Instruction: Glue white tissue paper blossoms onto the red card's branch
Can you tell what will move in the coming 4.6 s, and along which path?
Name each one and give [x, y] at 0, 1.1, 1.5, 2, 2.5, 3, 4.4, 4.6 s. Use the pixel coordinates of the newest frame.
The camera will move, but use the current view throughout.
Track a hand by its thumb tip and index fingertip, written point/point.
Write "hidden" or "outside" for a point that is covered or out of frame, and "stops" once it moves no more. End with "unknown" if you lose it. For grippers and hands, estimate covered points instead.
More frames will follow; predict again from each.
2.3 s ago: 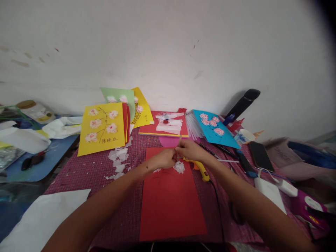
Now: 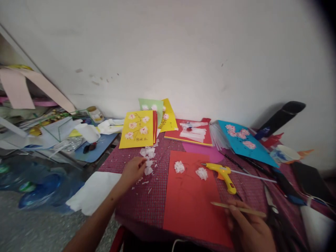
wooden pencil: [238, 209] [232, 209] [231, 211] [227, 207] [205, 213] stops
yellow hot glue gun: [222, 173] [222, 173] [222, 173] [222, 173] [222, 173] [226, 169] [218, 198] [215, 195]
small white tissue paper piece: hidden [146, 155] [163, 171] [186, 188] [192, 185] [195, 191] stops
left hand: [147, 165]/[149, 165] [147, 156]/[147, 158] [161, 170]/[158, 171] [185, 186]/[185, 187] [189, 183]/[190, 184] [192, 187]/[194, 190] stops
right hand: [229, 206]/[227, 204] [224, 204]/[221, 205] [221, 207]/[216, 203] [220, 204]/[215, 199] [225, 203]/[213, 193] [228, 180]/[230, 179] [221, 206]/[217, 203] [219, 204]/[214, 198]

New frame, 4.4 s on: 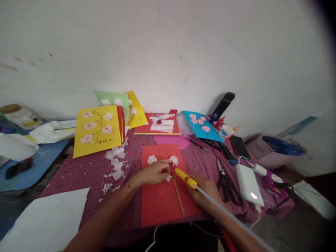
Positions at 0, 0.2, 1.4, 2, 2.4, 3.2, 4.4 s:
wooden pencil: [178, 196] [178, 196] [178, 196] [178, 196] [178, 196] [178, 196] [183, 183]
yellow hot glue gun: [186, 179] [185, 178] [184, 172] [184, 171] [181, 160] [189, 152] [190, 155]
small white tissue paper piece: [169, 178] [169, 178] [168, 178] [169, 178] [169, 178] [169, 174] [167, 170]
left hand: [165, 175]/[169, 178] [165, 175]/[169, 177] [165, 175]/[168, 177] [165, 175]/[167, 177] [165, 174]/[169, 177] [166, 174]/[167, 176] [167, 168]/[168, 168]
right hand: [190, 184]/[187, 183] [189, 183]/[184, 180] [185, 177]/[185, 177] [186, 176]/[184, 177] [185, 167]/[182, 166] [189, 157]/[189, 160] [179, 183]/[174, 178]

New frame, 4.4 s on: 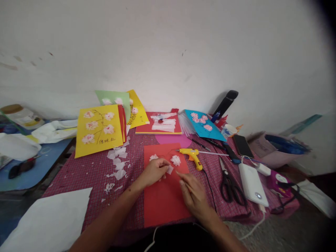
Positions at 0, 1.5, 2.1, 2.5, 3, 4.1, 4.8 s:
wooden pencil: [186, 183] [185, 176] [186, 177] [180, 181] [178, 179] [180, 171] [184, 174]
small white tissue paper piece: [170, 169] [173, 172] [173, 174] [172, 165] [172, 164] stops
left hand: [169, 168]/[170, 167] [170, 173]/[173, 171] [169, 176]/[172, 176] [169, 167]/[170, 169] stops
right hand: [182, 183]/[176, 178] [183, 174]/[178, 183] [181, 176]/[177, 176] [176, 178]/[170, 176] [176, 175]/[171, 173] [178, 169]/[174, 170] [180, 171]/[176, 168]

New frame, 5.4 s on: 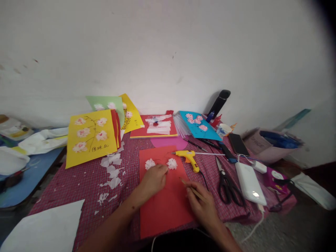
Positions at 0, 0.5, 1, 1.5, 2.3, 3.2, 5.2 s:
wooden pencil: [193, 190] [199, 190] [198, 190] [191, 195] [194, 191] [193, 202] [193, 202]
left hand: [162, 174]/[166, 176] [169, 176]/[176, 165] [143, 184]/[147, 176] [120, 209]/[124, 197] [101, 211]/[97, 199] [113, 177]/[116, 175] [111, 164]/[113, 159]
right hand: [190, 189]/[185, 187] [190, 189]/[186, 187] [190, 190]/[186, 188] [189, 192]/[184, 185] [204, 192]/[190, 186] [175, 201]/[171, 199] unknown

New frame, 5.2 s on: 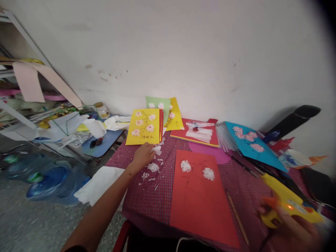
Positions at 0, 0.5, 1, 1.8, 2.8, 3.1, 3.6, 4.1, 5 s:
yellow hot glue gun: hidden hidden hidden [236, 205] [220, 193] [219, 193] [219, 192] [221, 192] [225, 194]
left hand: [154, 152]/[155, 148] [153, 150]/[152, 153] [153, 157]/[152, 155] [147, 165]/[149, 157] [146, 173]/[146, 168] stops

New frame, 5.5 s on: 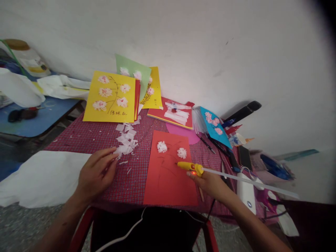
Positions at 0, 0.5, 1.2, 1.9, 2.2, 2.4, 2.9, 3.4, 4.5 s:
left hand: [116, 162]/[120, 155] [149, 202]/[158, 190] stops

